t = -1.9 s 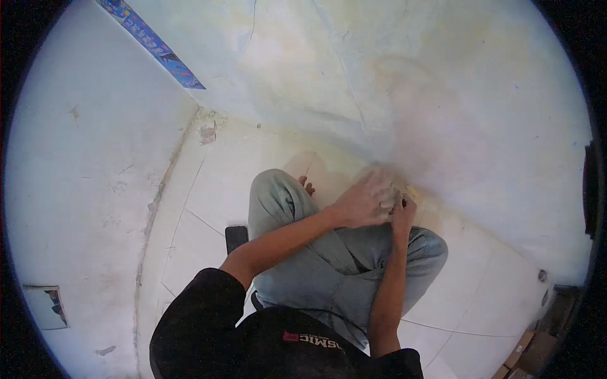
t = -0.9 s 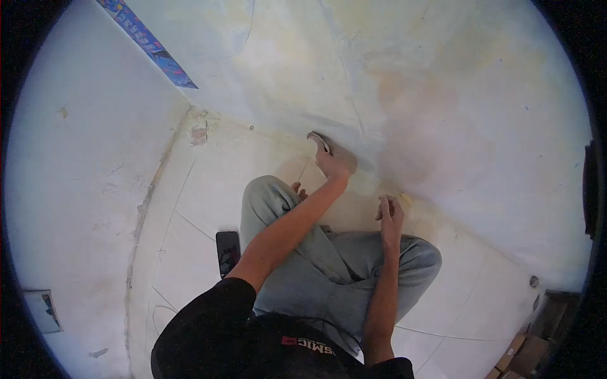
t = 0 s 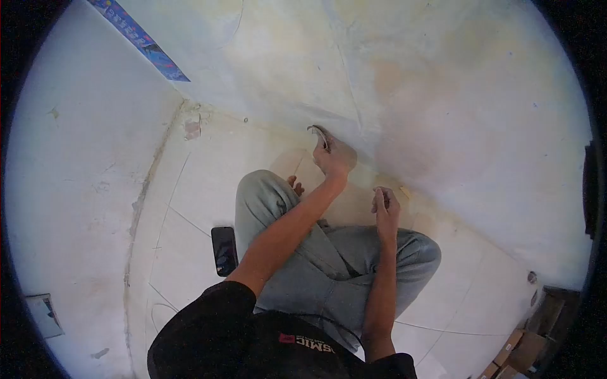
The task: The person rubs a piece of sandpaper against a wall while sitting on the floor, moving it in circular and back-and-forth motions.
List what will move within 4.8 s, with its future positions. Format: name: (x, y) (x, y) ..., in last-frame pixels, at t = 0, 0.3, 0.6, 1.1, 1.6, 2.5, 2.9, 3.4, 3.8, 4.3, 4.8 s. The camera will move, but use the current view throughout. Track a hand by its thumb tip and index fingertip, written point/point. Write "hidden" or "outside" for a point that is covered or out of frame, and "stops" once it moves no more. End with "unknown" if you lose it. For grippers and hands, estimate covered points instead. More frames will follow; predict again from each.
folded sandpaper sheet: (320, 137) (328, 139) (337, 140) (346, 140) (347, 139) (325, 127) (345, 136) (357, 144) (320, 125) (322, 124) (346, 138)
left hand: (330, 137)/(331, 135) (337, 135)/(327, 129) (348, 144)/(335, 135) (349, 136)/(329, 122) (356, 139)/(336, 125) (339, 130)/(338, 126) (354, 135)/(351, 131) (358, 142)/(349, 133) (343, 133)/(349, 133) (344, 137)/(328, 129) (350, 137)/(338, 128)

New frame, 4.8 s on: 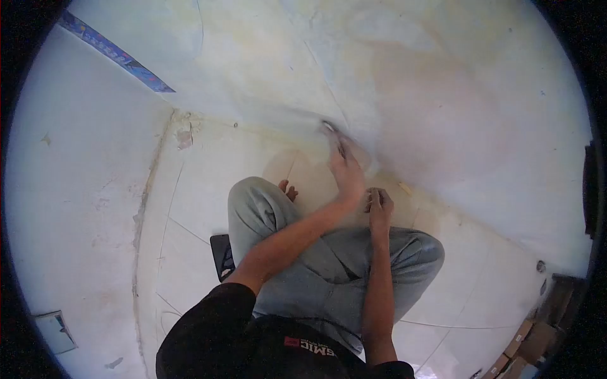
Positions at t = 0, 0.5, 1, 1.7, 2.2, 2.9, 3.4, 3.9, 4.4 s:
folded sandpaper sheet: (335, 137) (333, 138) (312, 136) (341, 140) (342, 141) (352, 146) (343, 139) (331, 134) (330, 134)
left hand: (339, 136)/(326, 128) (337, 135)/(332, 127) (322, 134)/(330, 134) (356, 146)/(339, 126) (356, 149)/(346, 137) (348, 140)/(338, 130) (349, 144)/(342, 133) (341, 143)/(334, 135) (351, 146)/(344, 141)

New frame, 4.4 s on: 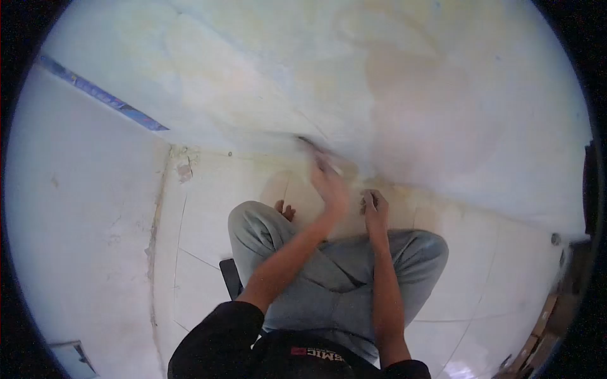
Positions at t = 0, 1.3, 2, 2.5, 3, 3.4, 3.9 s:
folded sandpaper sheet: (314, 151) (315, 146) (309, 145) (325, 150) stops
left hand: (335, 158)/(329, 155) (320, 152)/(297, 138) (320, 152)/(295, 141) (334, 168)/(315, 144) (331, 166)/(317, 138) (330, 171)/(314, 144) (336, 169)/(319, 142)

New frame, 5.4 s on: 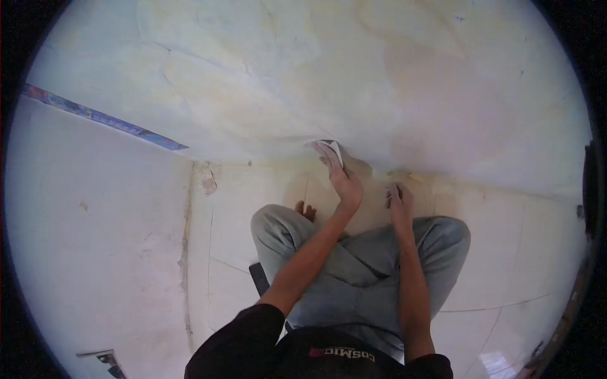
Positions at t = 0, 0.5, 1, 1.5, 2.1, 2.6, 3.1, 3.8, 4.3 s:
folded sandpaper sheet: (331, 151) (341, 158) (339, 158) (338, 153) (332, 151) (320, 151) (320, 153) (319, 148) (307, 149)
left hand: (346, 172)/(325, 145) (349, 176)/(330, 150) (350, 176)/(333, 150) (348, 176)/(332, 148) (344, 167)/(325, 144) (335, 164)/(310, 143) (332, 163)/(309, 145) (330, 163)/(305, 142) (320, 160)/(296, 141)

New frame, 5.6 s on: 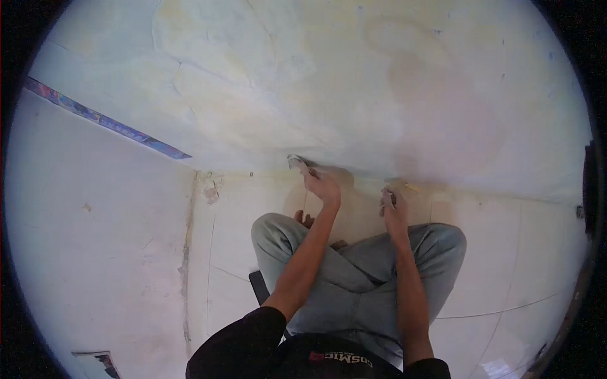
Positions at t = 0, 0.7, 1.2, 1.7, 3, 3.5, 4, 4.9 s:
folded sandpaper sheet: (300, 164) (299, 159) (304, 154) (301, 158) (295, 163) (297, 158) (285, 157) (282, 157)
left hand: (315, 171)/(294, 156) (319, 171)/(293, 155) (316, 167)/(292, 150) (318, 169)/(294, 152) (311, 171)/(290, 163) (309, 166)/(293, 155) (303, 156)/(289, 149) (299, 159)/(287, 153)

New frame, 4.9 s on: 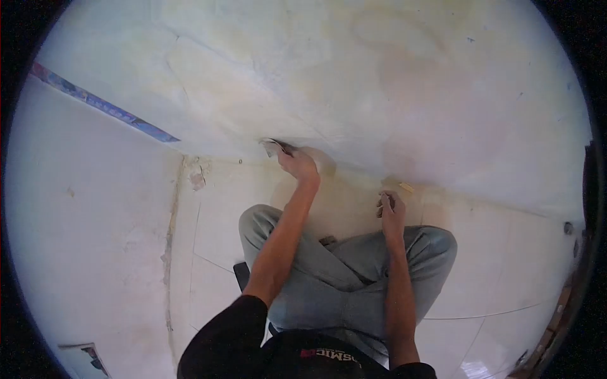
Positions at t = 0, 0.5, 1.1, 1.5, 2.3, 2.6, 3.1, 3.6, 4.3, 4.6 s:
folded sandpaper sheet: (275, 147) (282, 146) (279, 147) (273, 146) (282, 145) (318, 151) (311, 149) (293, 147) (321, 152) (275, 145)
left hand: (292, 149)/(280, 142) (298, 154)/(278, 140) (294, 154)/(280, 140) (295, 149)/(285, 141) (300, 155)/(289, 144) (334, 163)/(319, 145) (329, 158)/(316, 145) (314, 154)/(304, 144) (336, 159)/(326, 147) (296, 149)/(287, 137)

